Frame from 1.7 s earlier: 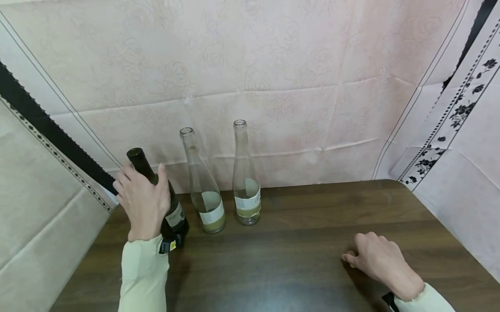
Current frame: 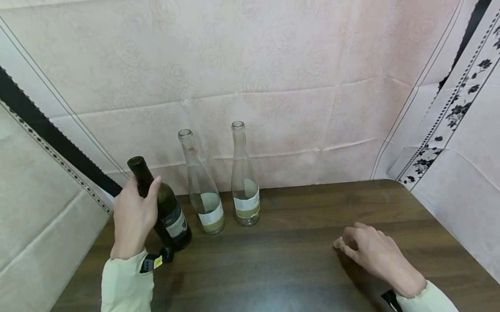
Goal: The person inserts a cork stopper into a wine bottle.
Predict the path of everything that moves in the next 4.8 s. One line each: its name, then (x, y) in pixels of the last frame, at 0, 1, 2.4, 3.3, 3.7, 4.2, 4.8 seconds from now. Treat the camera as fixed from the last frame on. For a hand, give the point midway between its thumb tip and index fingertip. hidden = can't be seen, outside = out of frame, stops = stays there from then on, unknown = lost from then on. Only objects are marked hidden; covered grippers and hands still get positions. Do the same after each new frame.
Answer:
dark green wine bottle: (164, 208) (174, 219) (207, 227) (238, 231) (255, 232) (275, 234) (290, 235)
cork stopper: (339, 244) (334, 213) (327, 193) (305, 183) (298, 179) (293, 175) (295, 175)
left hand: (152, 179) (163, 193) (205, 204) (241, 208) (260, 208) (282, 212) (294, 215)
right hand: (341, 246) (333, 215) (327, 195) (306, 183) (298, 177) (293, 172) (292, 177)

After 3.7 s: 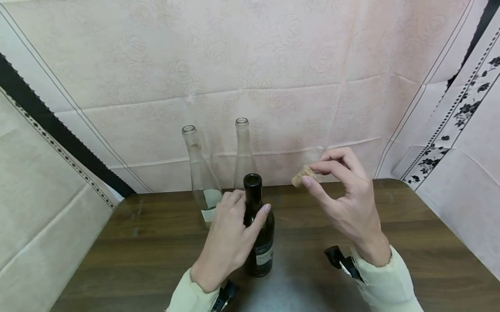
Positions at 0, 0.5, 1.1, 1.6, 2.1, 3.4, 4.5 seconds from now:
dark green wine bottle: (259, 230) (278, 232) (293, 233) (293, 234) (293, 234) (286, 234) (249, 230)
cork stopper: (303, 177) (297, 173) (300, 173) (302, 173) (296, 175) (287, 176) (240, 174)
left hand: (263, 206) (285, 210) (298, 213) (298, 213) (298, 212) (288, 209) (251, 207)
right hand: (303, 175) (298, 170) (296, 175) (295, 178) (289, 174) (299, 173) (320, 183)

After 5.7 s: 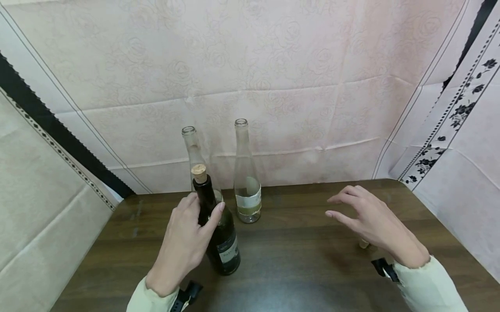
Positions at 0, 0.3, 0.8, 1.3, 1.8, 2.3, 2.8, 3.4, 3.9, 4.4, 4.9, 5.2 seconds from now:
dark green wine bottle: (218, 228) (211, 226) (205, 223) (200, 221) (196, 218) (189, 215) (180, 212) (171, 207) (167, 202) (163, 199) stops
cork stopper: (200, 173) (192, 172) (183, 169) (175, 167) (170, 164) (162, 162) (151, 160) (140, 155) (135, 151) (132, 147) stops
cork stopper: (364, 244) (364, 244) (364, 244) (364, 241) (365, 239) (361, 236) stops
left hand: (217, 205) (209, 203) (201, 199) (196, 194) (191, 192) (184, 190) (174, 186) (163, 181) (156, 178) (152, 174) (133, 165) (166, 169)
right hand: (326, 209) (333, 216) (350, 239) (360, 244) (366, 243) (363, 239) (359, 237) stops

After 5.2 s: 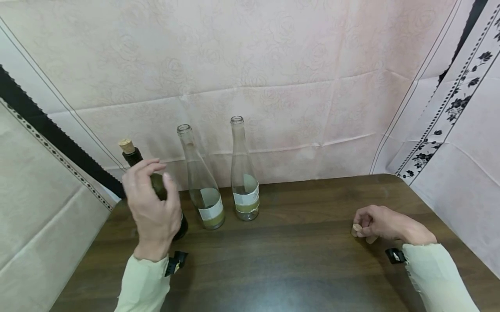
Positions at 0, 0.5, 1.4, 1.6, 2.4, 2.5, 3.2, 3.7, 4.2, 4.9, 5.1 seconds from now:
clear glass bottle: (201, 179) (201, 179) (201, 180) (201, 180) (205, 185) (205, 186) (208, 192) (213, 195) (218, 199) (229, 203) (234, 205)
cork stopper: (356, 230) (356, 230) (356, 229) (355, 228) (353, 211) (353, 209) (352, 201) (352, 198) (348, 194) (344, 188) (339, 188)
left hand: (161, 168) (185, 164) (199, 172) (200, 172) (203, 178) (203, 178) (206, 184) (211, 187) (217, 191) (229, 196) (234, 197)
right hand: (355, 234) (356, 236) (355, 234) (354, 231) (351, 213) (351, 211) (350, 203) (349, 200) (345, 197) (341, 194) (338, 192)

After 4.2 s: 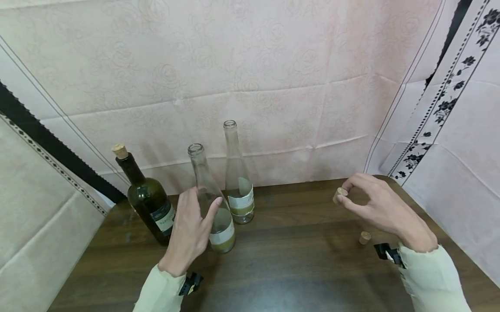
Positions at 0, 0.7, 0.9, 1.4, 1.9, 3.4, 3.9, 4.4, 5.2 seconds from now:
clear glass bottle: (212, 202) (223, 206) (228, 208) (241, 212) (253, 217) (281, 236) stops
cork stopper: (340, 195) (335, 190) (331, 190) (323, 185) (317, 181) (288, 170) (281, 171) stops
left hand: (211, 194) (223, 199) (228, 200) (242, 206) (256, 210) (284, 226) stops
right hand: (337, 198) (332, 195) (329, 194) (323, 188) (318, 183) (291, 165) (280, 166) (279, 168) (279, 172)

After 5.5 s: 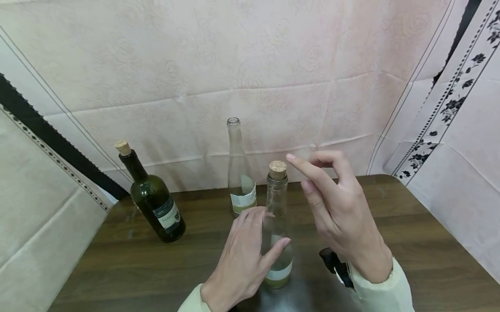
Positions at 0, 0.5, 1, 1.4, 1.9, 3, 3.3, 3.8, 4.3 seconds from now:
clear glass bottle: (277, 234) (265, 228) (248, 223) (236, 219) (229, 215) (211, 201) (208, 199) (201, 193) (197, 188)
cork stopper: (277, 170) (261, 165) (239, 161) (224, 158) (214, 155) (194, 142) (190, 140) (183, 136) (178, 130)
left hand: (279, 224) (267, 220) (251, 215) (239, 212) (231, 209) (212, 194) (208, 191) (201, 186) (198, 181)
right hand: (294, 169) (307, 173) (314, 179) (320, 188) (327, 201) (355, 243) (361, 248) (364, 243) (362, 240)

